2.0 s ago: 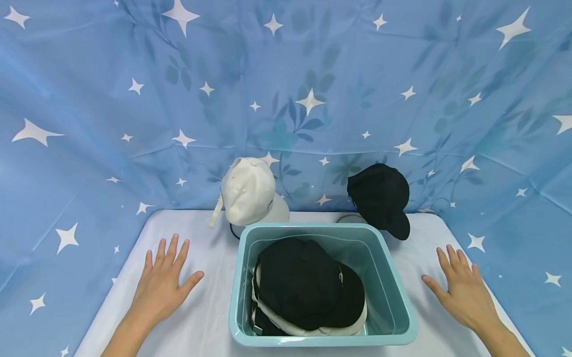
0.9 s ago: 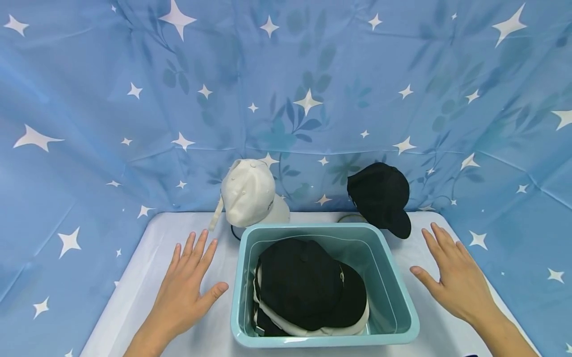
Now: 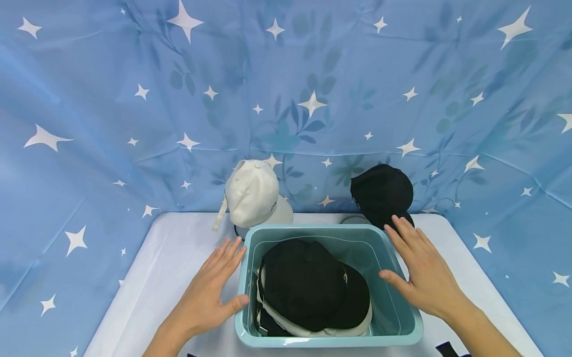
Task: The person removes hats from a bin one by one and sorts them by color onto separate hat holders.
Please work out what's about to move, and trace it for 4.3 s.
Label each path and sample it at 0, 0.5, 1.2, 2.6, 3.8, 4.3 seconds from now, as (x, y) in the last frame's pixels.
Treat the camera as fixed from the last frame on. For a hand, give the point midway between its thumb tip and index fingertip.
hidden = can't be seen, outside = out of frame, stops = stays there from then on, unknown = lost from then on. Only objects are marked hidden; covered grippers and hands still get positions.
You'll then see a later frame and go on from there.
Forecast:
right hand: (386, 249) (369, 249) (341, 259) (321, 270) (330, 270) (337, 264)

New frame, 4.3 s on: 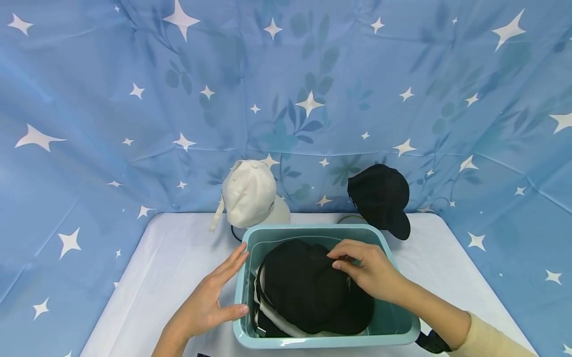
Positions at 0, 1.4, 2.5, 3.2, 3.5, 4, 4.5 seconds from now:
black baseball cap: (314, 287) (329, 259) (366, 210) (392, 181) (397, 179) (395, 184) (392, 189)
right hand: (335, 264) (362, 232) (404, 182) (429, 151) (433, 148) (427, 154) (422, 162)

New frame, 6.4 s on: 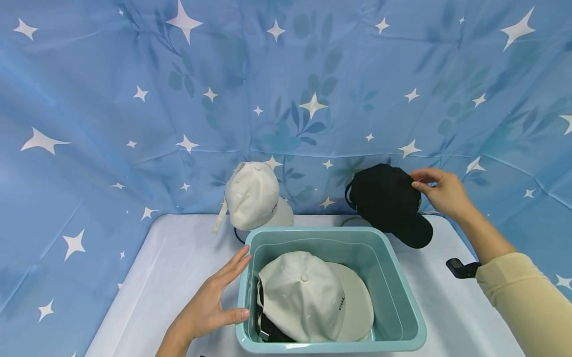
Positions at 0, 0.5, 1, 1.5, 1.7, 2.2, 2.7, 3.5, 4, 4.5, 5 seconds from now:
right hand: (418, 180) (420, 179) (420, 180) (420, 184) (417, 190) (396, 210) (375, 235) (348, 267) (337, 280) (328, 288) (322, 290)

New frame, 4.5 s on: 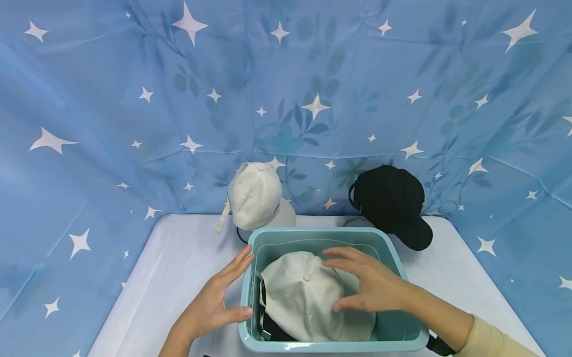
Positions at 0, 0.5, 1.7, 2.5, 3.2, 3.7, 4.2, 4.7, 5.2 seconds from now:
white baseball cap: (315, 296) (315, 296) (316, 298) (320, 293) (324, 286) (328, 279) (333, 264) (330, 243) (326, 222)
right hand: (330, 287) (324, 289) (333, 289) (343, 279) (350, 263) (353, 247) (360, 231) (359, 211) (357, 190)

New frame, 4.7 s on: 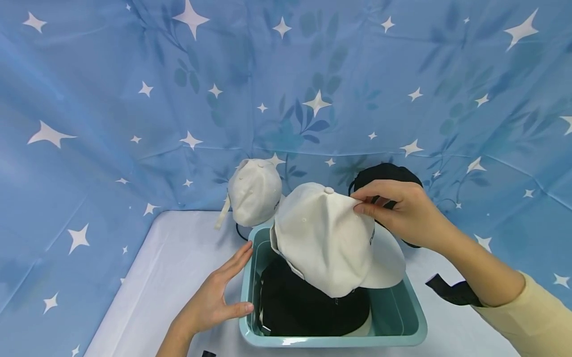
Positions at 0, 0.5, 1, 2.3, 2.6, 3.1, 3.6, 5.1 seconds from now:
white baseball cap: (332, 240) (327, 220) (323, 188) (286, 168) (279, 173) (272, 180) (265, 185) (254, 193)
right hand: (361, 209) (358, 187) (351, 157) (312, 138) (305, 144) (294, 151) (285, 158) (277, 173)

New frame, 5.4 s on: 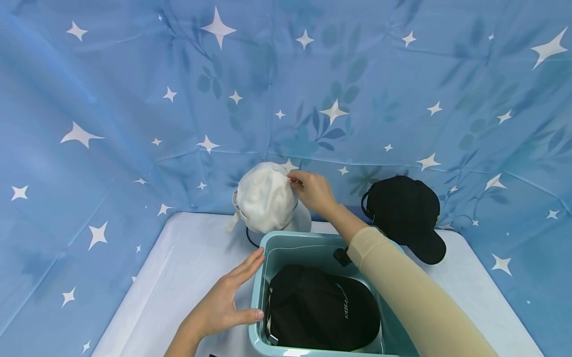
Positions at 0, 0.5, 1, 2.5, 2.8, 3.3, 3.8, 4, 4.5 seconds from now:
right hand: (293, 182) (305, 178) (314, 179) (344, 224) (346, 238) (346, 258) (341, 268) (338, 272) (332, 280)

